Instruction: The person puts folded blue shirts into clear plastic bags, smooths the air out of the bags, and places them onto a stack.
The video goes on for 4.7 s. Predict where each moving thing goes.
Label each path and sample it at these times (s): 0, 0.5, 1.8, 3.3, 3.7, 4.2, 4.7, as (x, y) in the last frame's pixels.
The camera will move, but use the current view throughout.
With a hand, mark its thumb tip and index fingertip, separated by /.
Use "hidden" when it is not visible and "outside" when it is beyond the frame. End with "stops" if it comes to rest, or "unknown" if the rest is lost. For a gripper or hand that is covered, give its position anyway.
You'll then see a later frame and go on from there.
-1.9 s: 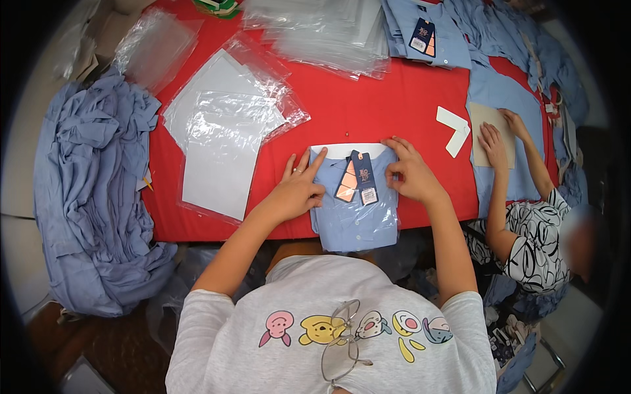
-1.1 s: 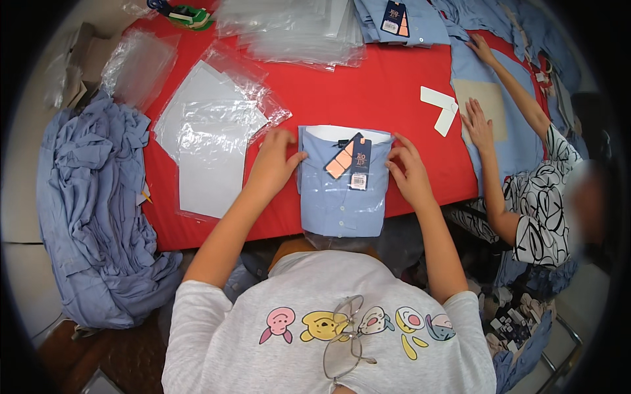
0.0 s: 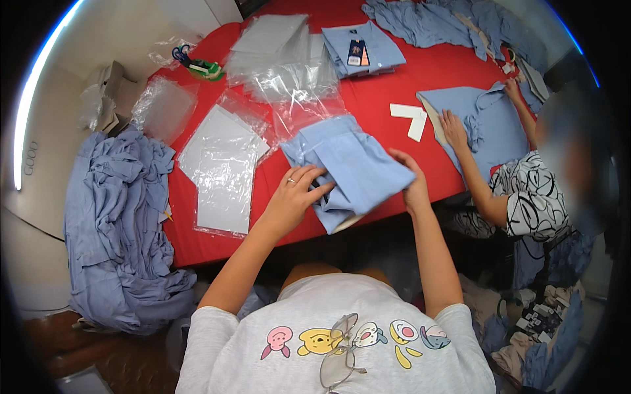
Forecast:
folded light blue shirt with tags: (350, 172) (347, 179) (331, 171) (318, 164) (321, 171) (321, 160) (313, 156)
clear plastic bag: (317, 126) (323, 134) (320, 158) (318, 166) (322, 173) (322, 163) (313, 158)
left hand: (310, 196)/(327, 184) (322, 164)/(325, 143) (320, 204)/(321, 199) (325, 225)/(322, 221) (324, 218)/(325, 193) (329, 207)/(326, 193) (328, 197)/(326, 187)
right hand: (396, 164)/(390, 155) (363, 216)/(358, 214) (341, 203)/(340, 193) (348, 182)/(343, 190) (352, 211)/(353, 213) (340, 217)/(349, 219) (342, 197)/(340, 199)

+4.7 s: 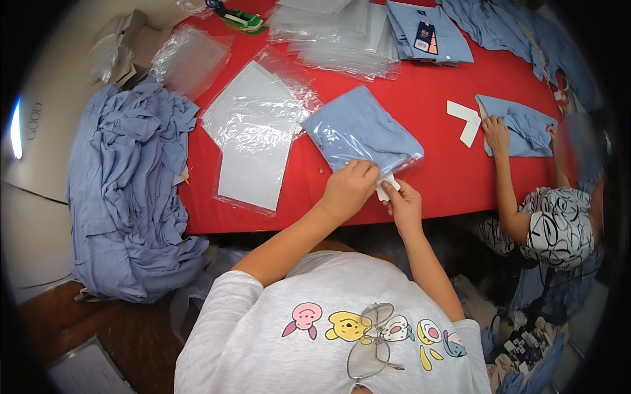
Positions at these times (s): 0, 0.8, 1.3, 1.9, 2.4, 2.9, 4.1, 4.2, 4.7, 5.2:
folded light blue shirt with tags: (362, 135) (367, 154) (353, 161) (363, 174) (363, 180) (413, 132) (397, 147) (402, 148) (404, 144) (404, 144)
clear plastic bag: (362, 137) (367, 156) (353, 161) (363, 174) (363, 182) (415, 134) (399, 151) (404, 152) (404, 149) (404, 147)
left hand: (373, 183)/(373, 172) (374, 213)/(369, 201) (369, 238)/(366, 233) (367, 152)/(372, 129) (357, 161)/(346, 124) (328, 107)/(337, 88) (392, 229)/(400, 202) (402, 230)/(404, 206) (418, 190)/(408, 188) (419, 193)/(412, 189)
right hand: (385, 184)/(381, 185) (399, 199)/(392, 197) (323, 185)/(314, 162) (357, 188)/(375, 161) (399, 200)/(406, 195) (391, 200)/(392, 185) (438, 215)/(439, 207) (442, 211)/(443, 205) (439, 217)/(439, 205) (412, 212)/(411, 202)

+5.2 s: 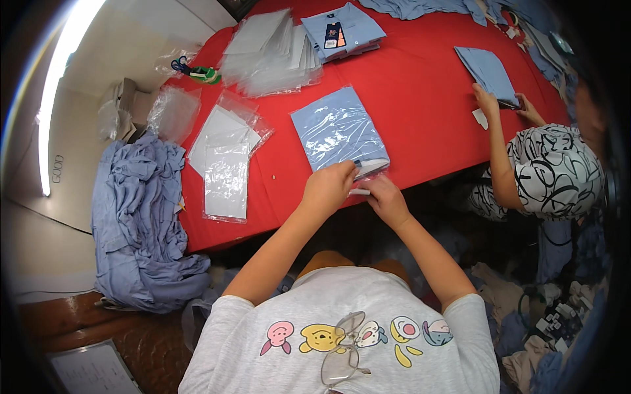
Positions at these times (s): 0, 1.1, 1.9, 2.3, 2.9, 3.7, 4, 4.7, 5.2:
folded light blue shirt with tags: (339, 133) (344, 146) (354, 160) (348, 161) (348, 161) (337, 116) (326, 146) stops
clear plastic bag: (340, 136) (345, 152) (355, 172) (349, 168) (349, 168) (341, 120) (331, 158) stops
left hand: (355, 172)/(350, 171) (366, 220)/(374, 208) (367, 179)/(365, 134) (355, 198)/(361, 159) (339, 189)/(328, 160) (311, 130)/(315, 127) (280, 172)/(277, 154) (334, 213)/(346, 183) (351, 195)/(359, 172)
right hand: (368, 196)/(362, 186) (359, 160)/(359, 152) (375, 235)/(370, 232) (403, 250)/(408, 240) (352, 155)/(361, 129) (346, 133)/(351, 102) (352, 152)/(357, 117) (379, 211)/(357, 207) (369, 223)/(369, 220)

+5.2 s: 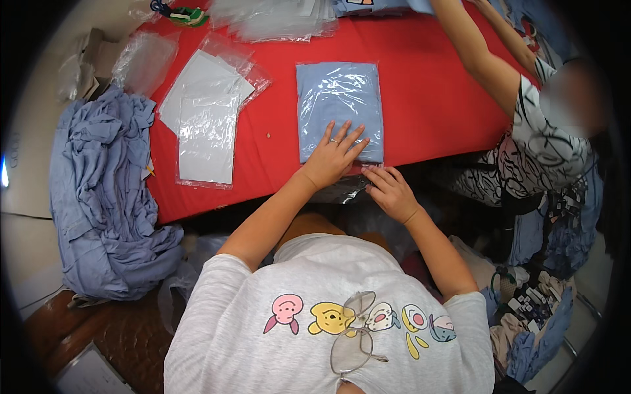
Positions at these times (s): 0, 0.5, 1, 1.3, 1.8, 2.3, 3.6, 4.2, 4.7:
clear plastic bag: (340, 124) (340, 124) (340, 124) (345, 114) (346, 112) (344, 107) (347, 118) (345, 119) (343, 122)
left hand: (352, 160)/(366, 137) (320, 190)/(337, 158) (317, 191)/(333, 162) (318, 193)/(326, 175) (344, 169)/(346, 155) (348, 160)/(347, 154) (327, 114)/(338, 100) (303, 187)/(326, 161) (321, 172)/(322, 162)
right hand: (372, 191)/(372, 188) (375, 180)/(365, 165) (384, 183)/(373, 169) (396, 184)/(383, 174) (356, 196)/(345, 181) (348, 171)/(346, 152) (348, 169)/(350, 169) (404, 180)/(399, 155) (378, 164)/(372, 153)

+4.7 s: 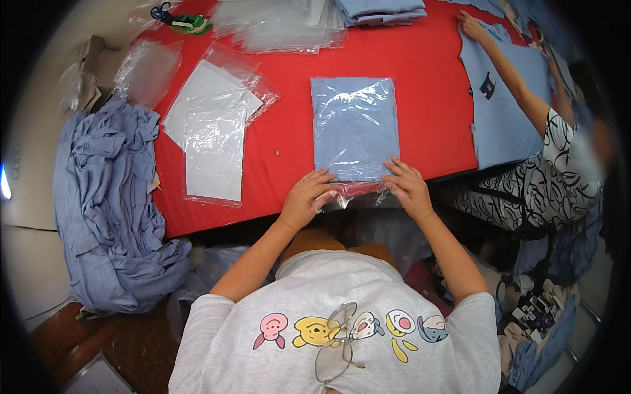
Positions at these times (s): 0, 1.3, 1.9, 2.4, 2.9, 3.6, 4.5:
folded light blue shirt with tags: (355, 130) (356, 128) (356, 128) (360, 123) (345, 144) (337, 169) (170, 171)
clear plastic bag: (355, 138) (356, 128) (356, 128) (360, 123) (345, 144) (337, 169) (170, 171)
left hand: (332, 191)/(333, 181) (362, 135)/(364, 108) (362, 136)/(365, 109) (326, 129)/(338, 121) (306, 160)/(316, 162) (314, 203)/(311, 182) (162, 147)/(155, 138)
right hand: (390, 183)/(384, 171) (368, 134)/(373, 108) (374, 127)/(383, 101) (372, 99)/(378, 90) (390, 198)/(389, 185) (375, 214)/(368, 205) (310, 186)/(310, 179)

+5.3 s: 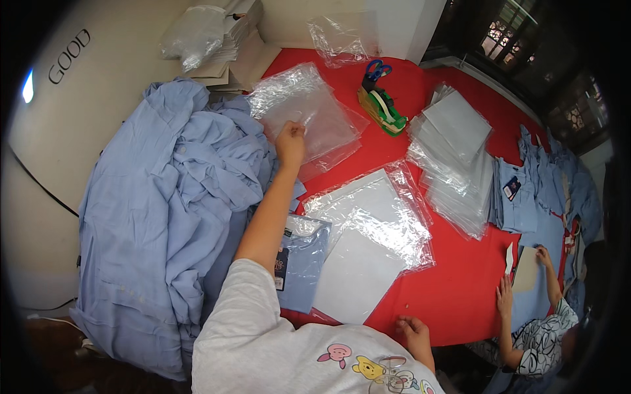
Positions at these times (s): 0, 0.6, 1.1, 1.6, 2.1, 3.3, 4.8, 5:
clear plastic bag: (314, 126) (430, 278) (440, 310) (460, 323) (455, 340) outside (446, 365) (446, 365)
folded light blue shirt with tags: (517, 195) (517, 195) (517, 195) (517, 205) (440, 298) (437, 276) (447, 317) (447, 317)
left hand: (305, 130)/(305, 132) (416, 325)/(417, 318) (494, 215)/(491, 218) (506, 212)/(499, 193) (416, 311)/(413, 291) (431, 272)/(441, 251) (442, 370)/(442, 366) (440, 376)/(445, 368)
right hand: (401, 324)/(400, 319) (436, 307)/(434, 302) (467, 323)/(460, 317) (474, 339)/(474, 335) (478, 344)/(470, 343) outside (466, 355)/(460, 354) (468, 348)/(464, 346)

